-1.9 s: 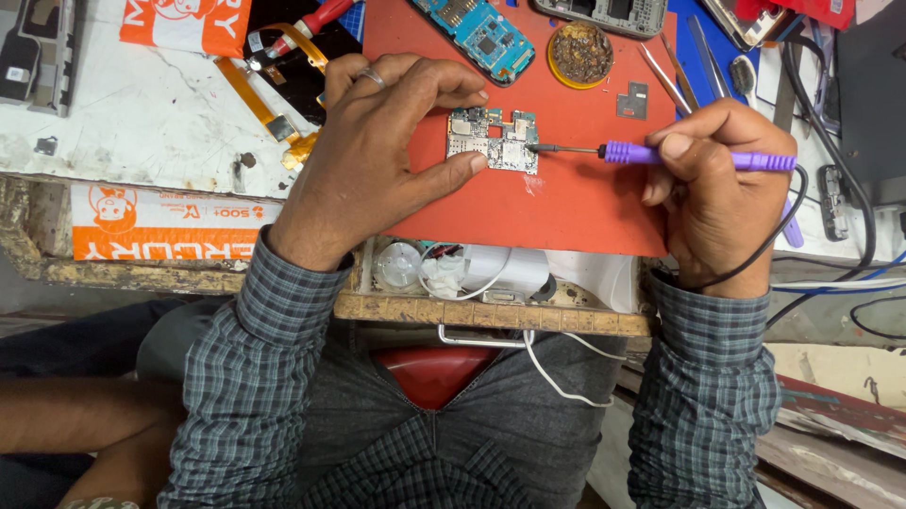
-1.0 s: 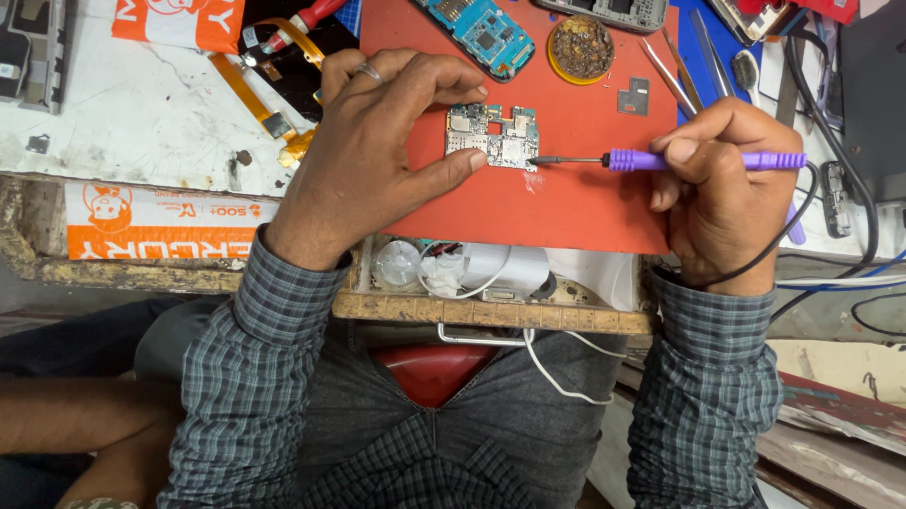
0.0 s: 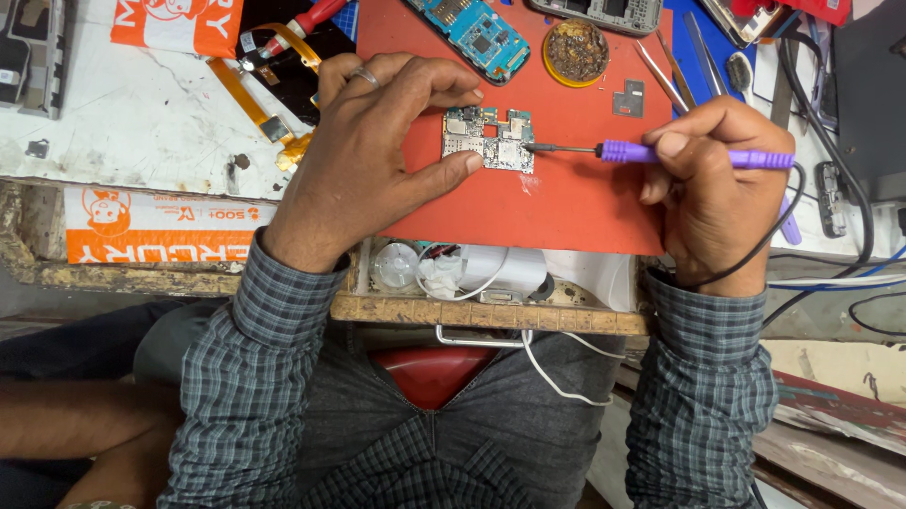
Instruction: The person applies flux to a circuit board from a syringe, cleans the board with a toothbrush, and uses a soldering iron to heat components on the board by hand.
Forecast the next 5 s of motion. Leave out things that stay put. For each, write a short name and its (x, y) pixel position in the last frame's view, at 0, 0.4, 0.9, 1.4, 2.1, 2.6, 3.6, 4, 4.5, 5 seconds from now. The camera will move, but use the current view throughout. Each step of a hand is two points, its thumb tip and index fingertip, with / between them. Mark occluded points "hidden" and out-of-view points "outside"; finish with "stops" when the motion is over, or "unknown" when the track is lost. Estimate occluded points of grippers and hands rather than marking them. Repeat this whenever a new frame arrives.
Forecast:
purple soldering iron: (653, 154) (661, 155) (662, 153) (659, 159) (660, 152) (660, 155) (656, 158) (656, 154) (656, 159) (707, 121)
right hand: (683, 140)/(666, 156) (689, 135)/(673, 155) (688, 138)/(671, 154) (689, 138)/(670, 155) (687, 140)/(670, 156) (690, 138)/(672, 159) (685, 138)/(670, 157) (683, 138)/(669, 155) (688, 141)/(673, 156) (761, 115)/(733, 144)

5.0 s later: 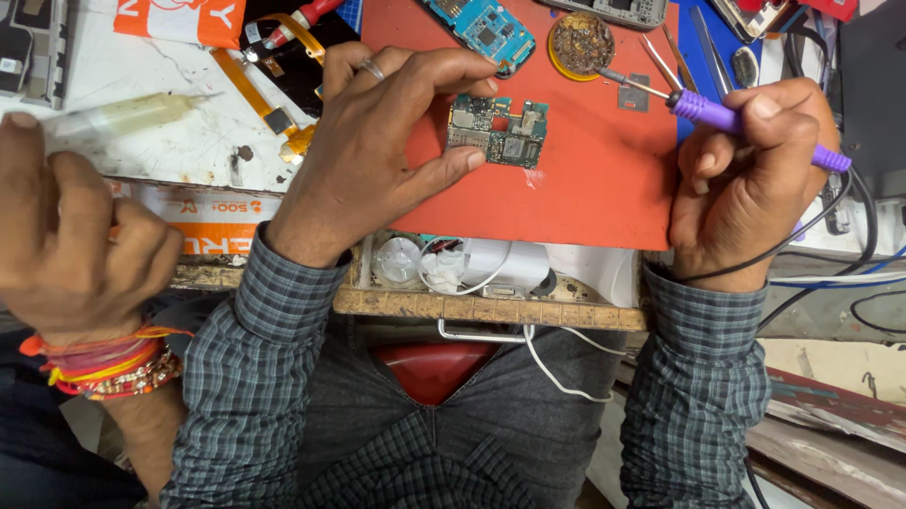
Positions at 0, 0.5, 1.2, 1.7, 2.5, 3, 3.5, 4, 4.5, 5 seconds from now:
small green circuit board: (497, 134) (497, 136) (494, 135) (499, 137) (490, 131) (486, 142) (481, 137) stops
purple soldering iron: (715, 115) (705, 121) (686, 156) (735, 122) (876, 125) (645, 200) (654, 212) (644, 233) (631, 240) (631, 216)
white and purple toothbrush: (746, 68) (746, 68) (746, 68) (746, 68) (785, 93) (579, 171) (588, 178) (583, 197) (573, 201) (578, 184)
left hand: (485, 159)/(477, 73) (478, 159)/(476, 78) (485, 154)/(469, 71) (485, 159)/(476, 78) (477, 160)/(464, 86) (470, 167)/(460, 74) (468, 163)/(456, 66) (459, 162)/(449, 60) (466, 154)/(453, 57) (459, 158)/(445, 56)
right hand: (771, 108)/(741, 138) (754, 112)/(734, 140) (727, 136)/(711, 154) (792, 109)/(767, 117) (800, 167)/(832, 156) (635, 259)/(622, 248) (631, 270)/(623, 272) (622, 281)/(602, 254) (615, 292)/(594, 258) (617, 297)/(595, 260)

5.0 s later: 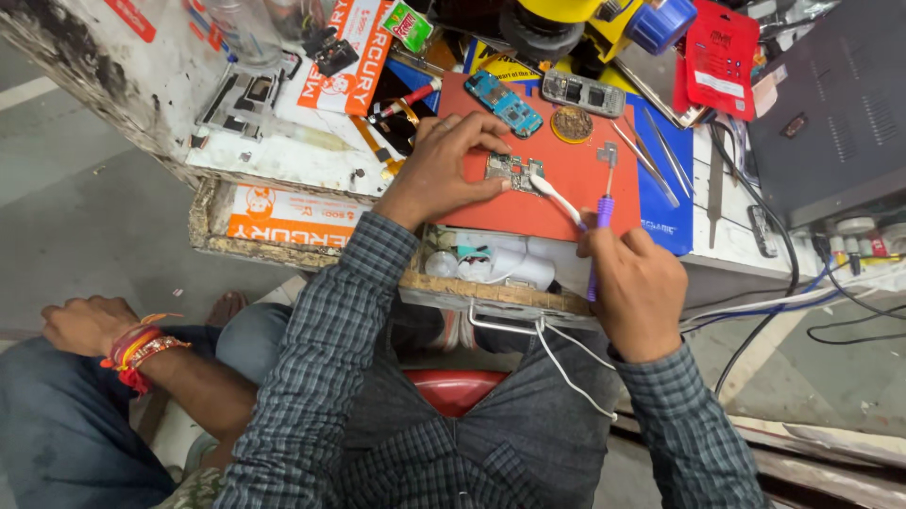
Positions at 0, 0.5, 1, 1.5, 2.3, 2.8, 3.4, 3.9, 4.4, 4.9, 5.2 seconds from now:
purple soldering iron: (603, 216) (597, 224) (593, 217) (580, 216) (596, 225) (597, 218) (610, 221) (595, 222) (598, 222) (591, 228) (591, 231)
white and purple toothbrush: (573, 215) (569, 219) (564, 214) (555, 213) (563, 221) (565, 215) (576, 219) (563, 219) (566, 220) (558, 221) (559, 223)
right hand: (601, 275)/(584, 241) (596, 259)/(577, 242) (600, 264)/(586, 248) (583, 261)/(567, 249) (585, 276)/(573, 240) (591, 266)/(577, 235) (597, 267)/(587, 235) (590, 262)/(582, 246) (594, 261)/(579, 235) (580, 266)/(577, 259) (580, 269)/(583, 262)

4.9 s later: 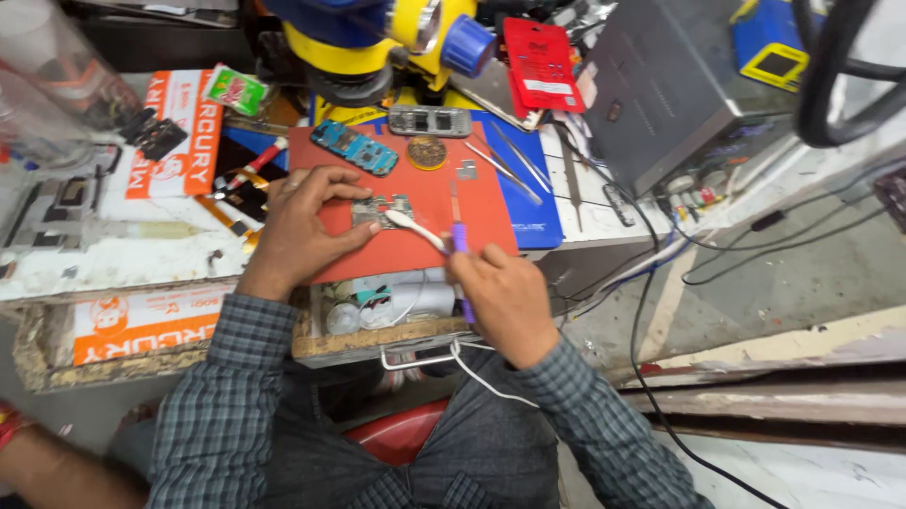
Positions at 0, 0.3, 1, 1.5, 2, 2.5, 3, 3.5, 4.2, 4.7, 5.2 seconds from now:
small green circuit board: (379, 213) (381, 213) (379, 203) (361, 214) (369, 204) stops
purple soldering iron: (460, 243) (460, 246) (467, 230) (536, 158) (471, 200) (481, 216) stops
white and purple toothbrush: (435, 242) (433, 244) (439, 228) (539, 122) (541, 178) stops
left hand: (375, 229)/(353, 181) (374, 231)/(351, 184) (370, 222)/(349, 176) (355, 232)/(331, 180) (364, 224)/(349, 172) (367, 221)/(350, 171) (367, 222)/(352, 174) stops
right hand: (461, 281)/(455, 276) (462, 284)/(460, 277) (475, 282)/(461, 254) (519, 186)/(522, 168) (489, 194)/(482, 195) (483, 213)/(484, 210) stops

